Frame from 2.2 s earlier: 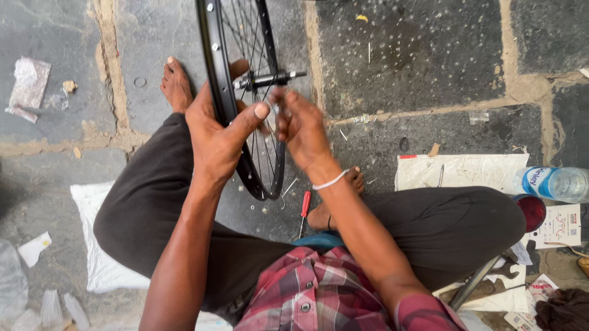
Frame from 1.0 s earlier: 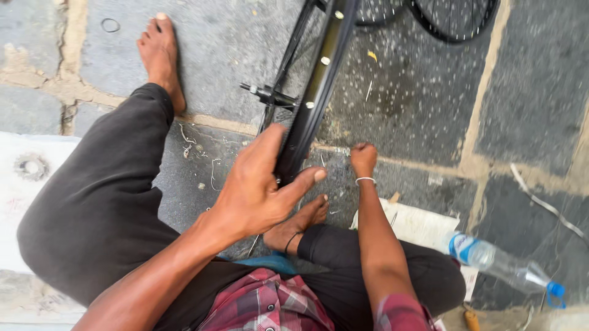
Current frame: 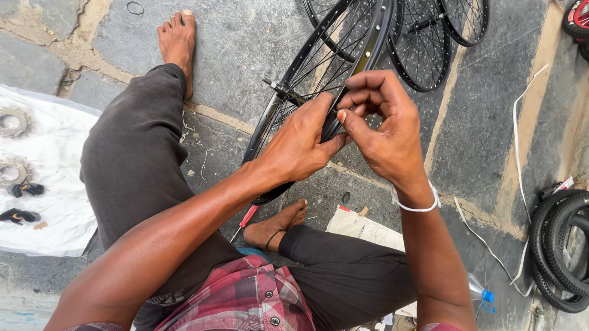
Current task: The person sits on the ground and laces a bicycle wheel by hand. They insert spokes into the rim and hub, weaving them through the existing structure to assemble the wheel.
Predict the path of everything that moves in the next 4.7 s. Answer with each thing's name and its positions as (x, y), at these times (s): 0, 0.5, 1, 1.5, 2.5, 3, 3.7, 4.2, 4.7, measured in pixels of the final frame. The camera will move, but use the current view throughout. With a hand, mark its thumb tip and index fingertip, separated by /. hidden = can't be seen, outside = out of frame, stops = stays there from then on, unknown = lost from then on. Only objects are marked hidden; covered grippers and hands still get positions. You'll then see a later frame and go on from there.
black spoked bicycle wheel: (318, 92) (325, 97) (324, 120) (324, 120) (322, 97) (327, 103) (331, 90) (333, 102) (322, 109)
small silver spoke nipple: hidden hidden hidden hidden hidden hidden hidden (384, 102) (351, 124)
left hand: (348, 137)/(336, 112) (329, 102)/(319, 86) (283, 120)/(284, 102) (284, 121)/(281, 103) (301, 147)/(297, 112) (312, 133)/(304, 109) (337, 149)/(318, 127) (359, 148)/(341, 124) (361, 147)/(346, 123)
right hand: (339, 111)/(349, 80) (324, 113)/(303, 107) (291, 132)/(278, 119) (286, 133)/(275, 122) (298, 125)/(303, 103) (312, 148)/(312, 147) (324, 168)/(331, 167) (391, 109)/(393, 101) (355, 124)/(361, 90)

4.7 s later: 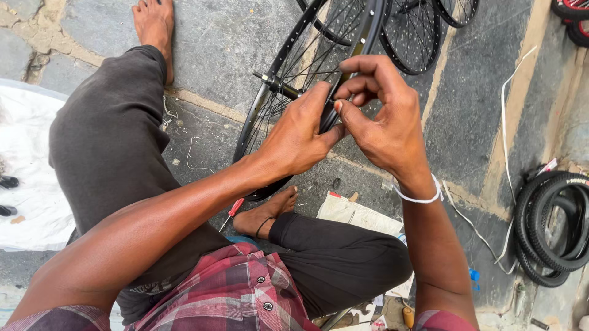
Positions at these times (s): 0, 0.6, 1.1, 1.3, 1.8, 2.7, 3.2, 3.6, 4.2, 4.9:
black spoked bicycle wheel: (306, 87) (321, 74) (300, 103) (298, 104) (296, 110) (297, 73) (293, 70) (300, 67) (324, 77) (339, 66)
left hand: (348, 127)/(331, 102) (319, 90)/(313, 80) (250, 121)/(249, 92) (238, 125)/(236, 96) (236, 133)/(232, 107) (302, 119)/(286, 90) (325, 123)/(311, 86) (325, 119)/(314, 82) (323, 126)/(306, 104) (348, 128)/(332, 103)
right hand: (339, 102)/(345, 66) (324, 97)/(313, 83) (258, 131)/(245, 115) (235, 129)/(221, 116) (234, 130)/(220, 129) (276, 132)/(272, 130) (282, 95)/(283, 108) (289, 118)/(292, 112) (338, 151)/(343, 151) (386, 88)/(384, 88)

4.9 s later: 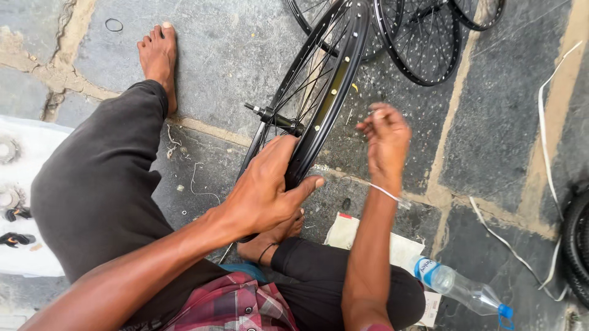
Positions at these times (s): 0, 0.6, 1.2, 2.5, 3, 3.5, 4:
black spoked bicycle wheel: (304, 115) (281, 132) (291, 144) (292, 150) (291, 151) (302, 146) (304, 122)
left hand: (318, 182)/(299, 156) (318, 182)/(303, 163) (264, 179)/(265, 153) (225, 194)/(224, 166) (224, 196)/(223, 167) (261, 219)/(233, 171) (309, 168)/(283, 151)
right hand: (378, 115)/(375, 115) (305, 169)/(308, 141) (267, 189)/(257, 164) (223, 188)/(209, 177) (229, 185)/(215, 182) (262, 192)/(260, 158) (348, 162)/(351, 159)

